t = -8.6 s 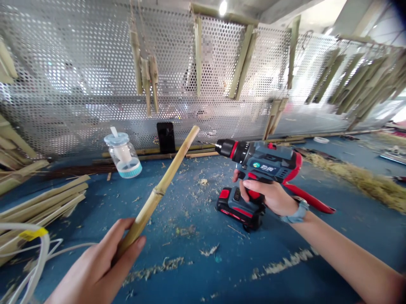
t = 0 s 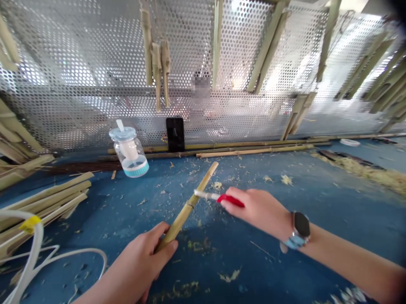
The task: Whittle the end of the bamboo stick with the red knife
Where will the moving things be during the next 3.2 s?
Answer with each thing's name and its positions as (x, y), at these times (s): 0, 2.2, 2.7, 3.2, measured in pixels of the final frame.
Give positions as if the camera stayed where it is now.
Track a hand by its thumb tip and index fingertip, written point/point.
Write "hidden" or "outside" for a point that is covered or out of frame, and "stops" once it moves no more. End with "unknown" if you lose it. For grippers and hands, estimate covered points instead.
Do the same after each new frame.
red-handled knife: (226, 199) (225, 205) (237, 182) (249, 176)
right hand: (223, 194)/(229, 200) (223, 201)/(232, 206) (229, 186)/(237, 194) (234, 179)/(244, 190)

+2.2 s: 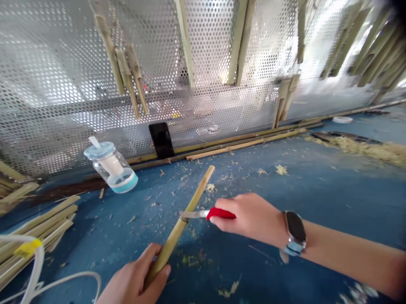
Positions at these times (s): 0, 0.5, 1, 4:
red-handled knife: (216, 214) (226, 186) (238, 177) (235, 184)
right hand: (216, 207)/(228, 210) (222, 189)/(232, 195) (226, 180)/(239, 189) (225, 187)/(241, 196)

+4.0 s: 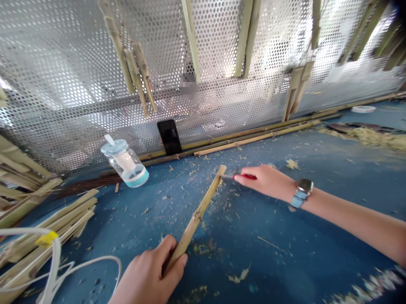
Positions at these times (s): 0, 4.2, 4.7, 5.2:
bamboo stick: (189, 231) hidden hidden (152, 210)
right hand: (233, 180)/(250, 189) (269, 184)/(277, 201) (265, 183)/(270, 194) (263, 185)/(261, 186)

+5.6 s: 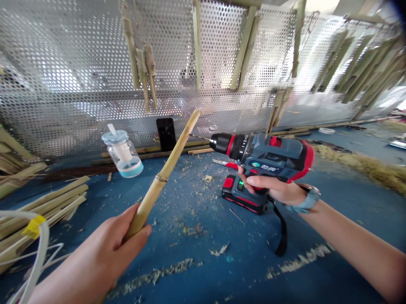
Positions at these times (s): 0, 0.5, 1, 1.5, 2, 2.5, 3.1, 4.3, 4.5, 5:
bamboo stick: (151, 197) (151, 198) (151, 199) (152, 198) (153, 200) (153, 198) (156, 195) (164, 215) (165, 216) (161, 218)
cordless drill: (261, 165) (261, 164) (259, 164) (257, 162) (253, 157) (254, 156) (252, 154) stops
left hand: (150, 238)/(138, 240) (155, 231)/(139, 241) (155, 231)/(138, 243) (157, 228)/(143, 242) (158, 230)/(144, 243) (157, 231)/(142, 246) (165, 220)/(162, 222) (186, 161)/(181, 167) (186, 162)/(181, 168) (186, 164)/(179, 171)
right hand: (243, 176)/(243, 179) (243, 176)/(243, 179) (243, 177)/(242, 178) (241, 173)/(238, 174) (240, 172)/(235, 172) (240, 172)/(232, 168) (241, 170)/(239, 177) (237, 170)/(232, 167) (238, 171)/(232, 168) (241, 172)/(235, 168)

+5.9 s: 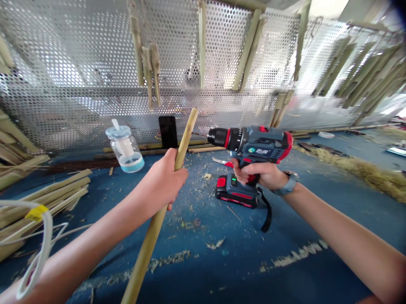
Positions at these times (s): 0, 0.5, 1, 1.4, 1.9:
left hand: (183, 172)/(180, 166) (186, 170)/(183, 165) (188, 161)/(183, 165) (189, 165)/(183, 165) (186, 173)/(179, 166)

